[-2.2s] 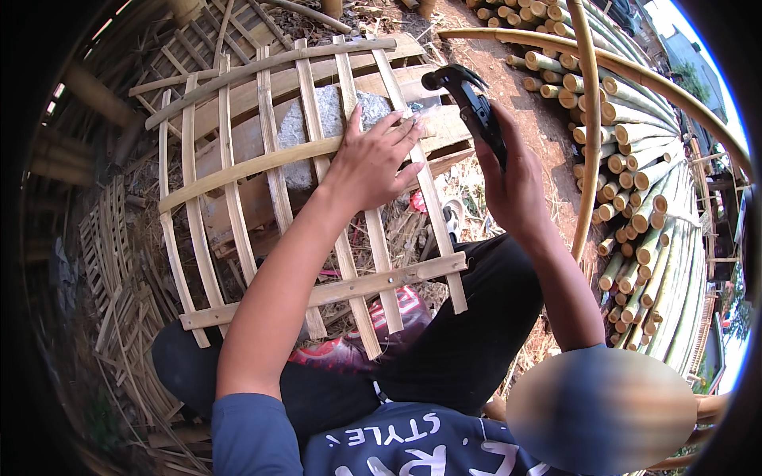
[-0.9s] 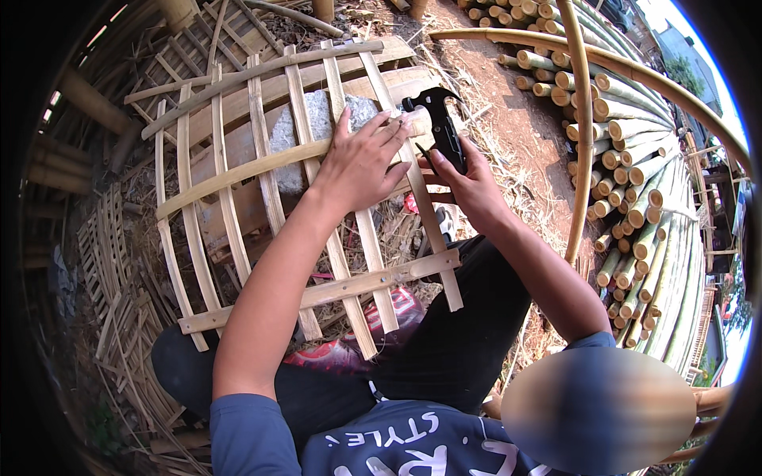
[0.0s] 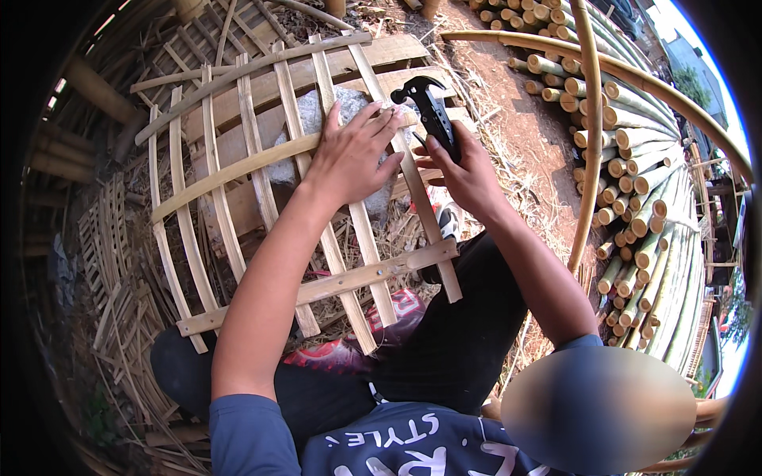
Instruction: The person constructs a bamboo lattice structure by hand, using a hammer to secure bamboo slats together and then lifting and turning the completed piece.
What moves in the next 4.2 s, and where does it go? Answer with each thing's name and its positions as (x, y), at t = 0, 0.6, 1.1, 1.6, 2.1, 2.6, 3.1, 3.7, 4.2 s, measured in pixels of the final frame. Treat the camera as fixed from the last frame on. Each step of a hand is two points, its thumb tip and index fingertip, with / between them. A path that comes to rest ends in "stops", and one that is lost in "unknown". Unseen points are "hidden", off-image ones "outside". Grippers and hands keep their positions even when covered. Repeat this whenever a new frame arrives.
black claw hammer: (435, 115) (447, 116) (440, 103) (426, 115) (461, 83) (419, 80) (411, 86) (430, 71) (431, 106)
right hand: (427, 139)/(431, 139) (453, 146)/(455, 110) (445, 136)/(451, 88) (439, 150)/(434, 100) (459, 112)/(469, 84) (390, 107)/(416, 109) (387, 110)/(409, 114) (423, 92)/(432, 104) (440, 137)/(442, 102)

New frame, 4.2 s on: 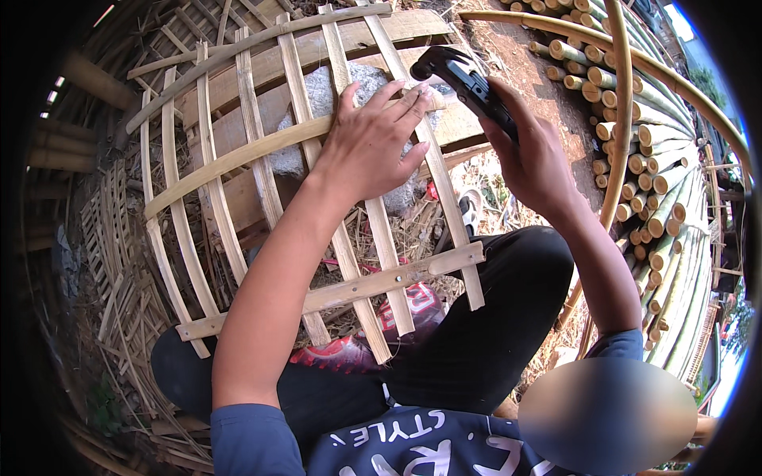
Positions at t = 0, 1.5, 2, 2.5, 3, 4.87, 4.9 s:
black claw hammer: (472, 87) (491, 81) (483, 89) (468, 103) (485, 95) (504, 97) (500, 96)
bamboo slat lattice: (293, 177) (294, 179) (293, 179) (295, 182) (296, 186) (312, 165) (311, 166)
left hand: (424, 140)/(424, 94) (421, 142)/(422, 98) (425, 142)/(426, 96) (435, 144)/(427, 99) (439, 146)/(430, 97) (432, 148)/(436, 119) (431, 149)/(435, 120)
right hand: (481, 124)/(484, 84) (496, 121)/(507, 74) (489, 126)/(495, 77) (487, 136)/(480, 92) (492, 126)/(499, 79) (477, 138)/(512, 94) (470, 141)/(508, 94)

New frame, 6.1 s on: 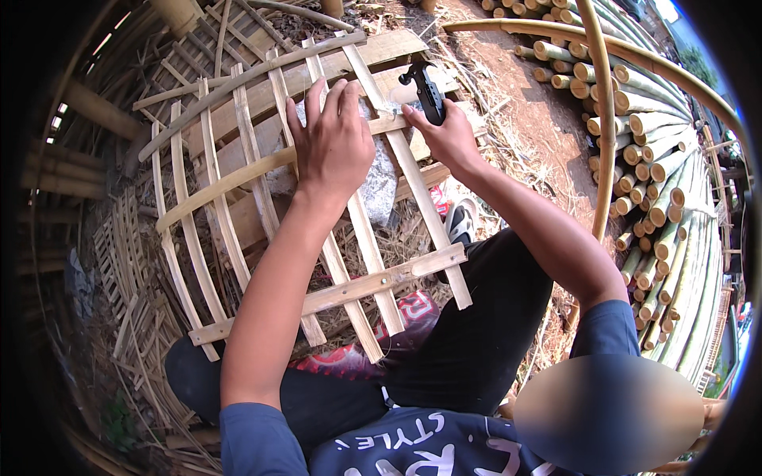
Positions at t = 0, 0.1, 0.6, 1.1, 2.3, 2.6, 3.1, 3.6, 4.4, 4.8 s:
black claw hammer: (429, 94) (429, 93) (425, 95) (463, 80) (433, 113) (441, 105) (441, 96) (428, 109) (459, 77) (450, 91)
left hand: (362, 117)/(361, 88) (356, 97)/(329, 76) (353, 101)/(313, 82) (357, 98)/(320, 77) stops
right hand: (402, 113)/(424, 119) (402, 113)/(425, 119) (403, 112)/(423, 122) (470, 105)/(473, 82) (453, 138)/(450, 107) (454, 136)/(452, 105) (455, 129)/(456, 98) (449, 135)/(447, 107) (458, 117)/(468, 81) (455, 126)/(461, 91)

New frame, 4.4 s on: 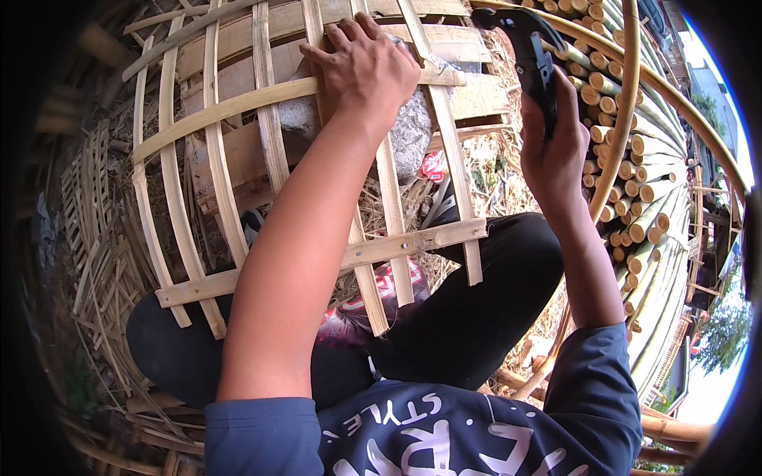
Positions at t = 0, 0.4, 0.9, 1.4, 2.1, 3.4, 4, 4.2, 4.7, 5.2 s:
black claw hammer: (532, 59) (520, 69) (545, 66) (504, 69) (506, 71) (553, 69) (640, 40) (615, 49) (484, 82) (514, 65)
right hand: (521, 97)/(539, 67) (515, 103)/(530, 73) (531, 101)/(546, 73) (505, 105)/(515, 77) (508, 109)/(522, 78) (525, 101)/(556, 68) (633, 70)/(630, 46) (560, 78)/(570, 55) (504, 100)/(508, 73) (524, 101)/(530, 67)

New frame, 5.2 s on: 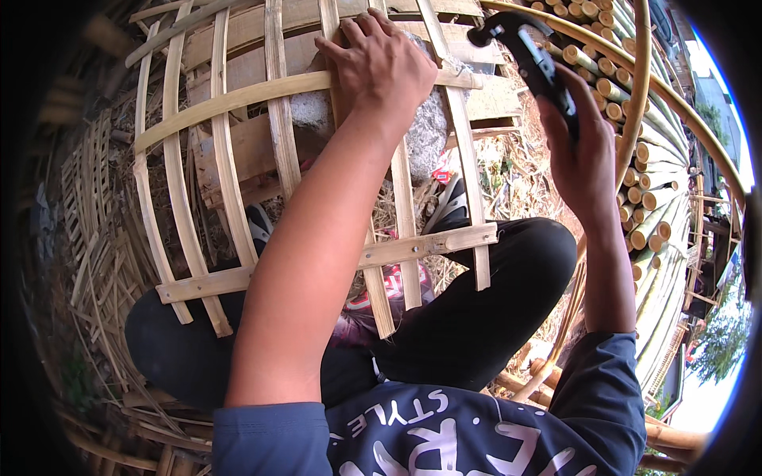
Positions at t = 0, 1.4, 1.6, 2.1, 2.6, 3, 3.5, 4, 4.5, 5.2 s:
black claw hammer: (535, 65) (647, 58) (618, 61) (591, 63) (521, 63) (561, 51) (513, 65) (505, 72) (526, 61) (511, 81)
right hand: (543, 102)/(550, 69) (628, 91)/(640, 67) (609, 91)/(615, 68) (572, 92)/(598, 59) (528, 99)/(536, 55) (562, 92)/(576, 53) (523, 101)/(528, 59) (515, 106)/(517, 64) (531, 98)/(537, 50) (523, 116)/(528, 79)

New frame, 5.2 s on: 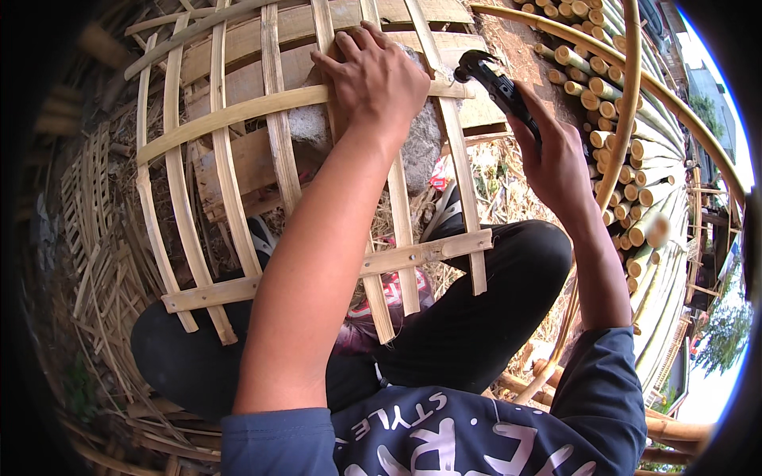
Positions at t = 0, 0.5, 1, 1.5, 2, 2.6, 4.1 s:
black claw hammer: (500, 89) (561, 68) (526, 74) (514, 79) (493, 95) (503, 87) (485, 98)
right hand: (513, 123)/(517, 86) (536, 108)/(552, 71) (532, 111)/(542, 71) (528, 110)/(536, 73) (505, 123)/(510, 87) (518, 119)/(519, 78) (499, 130)/(503, 95)

